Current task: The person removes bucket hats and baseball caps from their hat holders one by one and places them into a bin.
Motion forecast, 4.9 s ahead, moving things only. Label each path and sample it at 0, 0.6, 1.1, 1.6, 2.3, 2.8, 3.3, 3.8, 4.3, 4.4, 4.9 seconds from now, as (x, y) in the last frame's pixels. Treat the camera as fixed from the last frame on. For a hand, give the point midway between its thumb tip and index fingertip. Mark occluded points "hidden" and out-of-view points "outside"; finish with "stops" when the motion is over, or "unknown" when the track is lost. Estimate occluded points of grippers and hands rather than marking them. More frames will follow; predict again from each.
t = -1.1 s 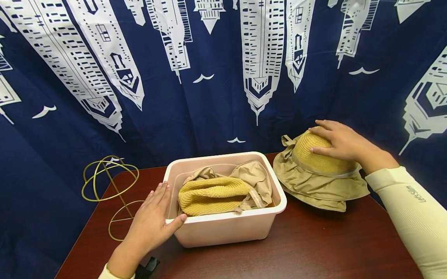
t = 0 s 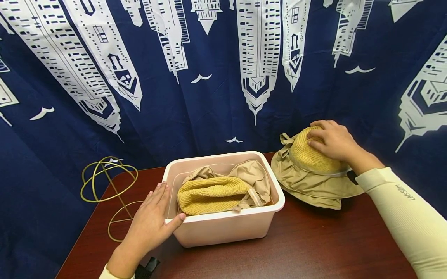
yellow straw bucket hat with khaki brim and bow: (315, 166) (314, 165) (316, 164) (314, 164) (310, 159) (308, 144) (288, 127) (243, 123) (211, 146) (208, 150) (208, 164)
right hand: (313, 141) (312, 139) (312, 141) (311, 139) (313, 131) (315, 118) (296, 102) (251, 102) (217, 133) (213, 141) (215, 184)

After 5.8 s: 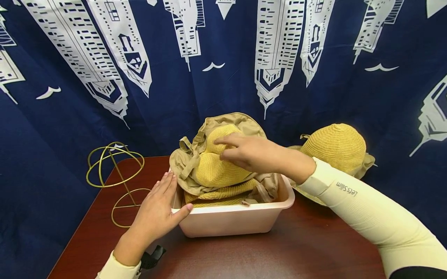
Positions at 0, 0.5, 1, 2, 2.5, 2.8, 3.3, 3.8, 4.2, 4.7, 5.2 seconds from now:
yellow straw bucket hat with khaki brim and bow: (219, 157) (220, 155) (219, 159) (216, 177) (215, 184) (217, 189) (221, 181) stops
yellow straw bucket hat with khaki brim: (332, 157) (332, 157) (332, 157) (332, 157) (332, 157) (332, 157) (332, 157) (332, 157) (332, 157) (332, 157) (335, 169)
right hand: (230, 159) (230, 119) (221, 134) unknown

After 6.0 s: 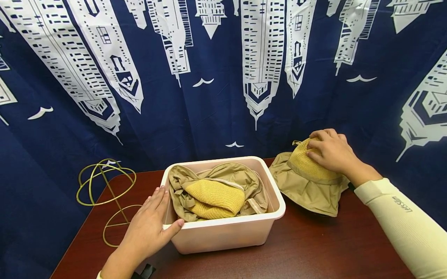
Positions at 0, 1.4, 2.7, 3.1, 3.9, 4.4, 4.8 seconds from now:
right hand: (312, 152) (316, 143) (316, 142) (318, 140) (316, 140) (316, 140) (321, 139)

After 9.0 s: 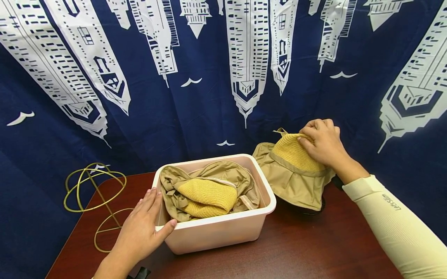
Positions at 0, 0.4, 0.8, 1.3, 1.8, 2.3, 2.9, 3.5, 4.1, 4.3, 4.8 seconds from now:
yellow straw bucket hat with khaki brim: (295, 168) (296, 168) (296, 167) (296, 167) (298, 166) (300, 165) (301, 166) (304, 162) (303, 157) (303, 155) (298, 157)
right hand: (304, 137) (308, 136) (308, 133) (308, 133) (310, 133) (312, 131) (312, 134) (321, 131) (326, 126) (326, 123) (319, 123)

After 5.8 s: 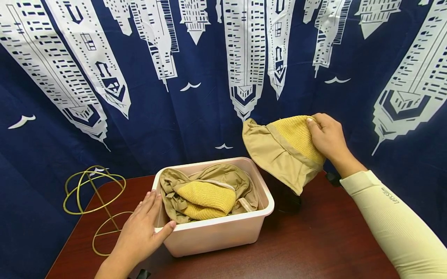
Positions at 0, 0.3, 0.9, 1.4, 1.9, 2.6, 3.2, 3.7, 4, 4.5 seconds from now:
yellow straw bucket hat with khaki brim: (286, 150) (287, 145) (291, 137) (281, 137) (243, 132) (200, 153) (200, 169) (207, 173) (204, 179) (198, 189)
right hand: (313, 121) (318, 117) (324, 104) (304, 93) (252, 89) (203, 138) (208, 202) (224, 148) (209, 172) (189, 195)

